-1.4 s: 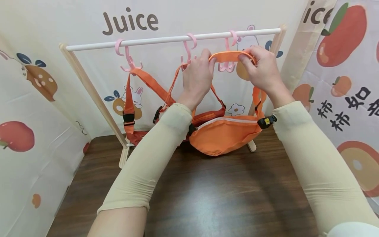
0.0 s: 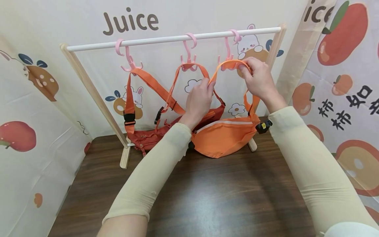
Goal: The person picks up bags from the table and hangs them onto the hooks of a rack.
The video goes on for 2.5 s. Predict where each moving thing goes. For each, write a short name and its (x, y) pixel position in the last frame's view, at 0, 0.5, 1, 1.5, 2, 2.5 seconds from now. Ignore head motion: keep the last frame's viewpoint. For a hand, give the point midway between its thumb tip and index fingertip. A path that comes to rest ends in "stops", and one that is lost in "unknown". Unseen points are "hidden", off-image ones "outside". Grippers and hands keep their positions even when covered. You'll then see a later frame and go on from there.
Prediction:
left hand: (213, 86) (209, 95) (207, 98) (205, 101) (205, 103) (202, 106)
right hand: (240, 64) (240, 66) (237, 70) (238, 73) (240, 79) (242, 86)

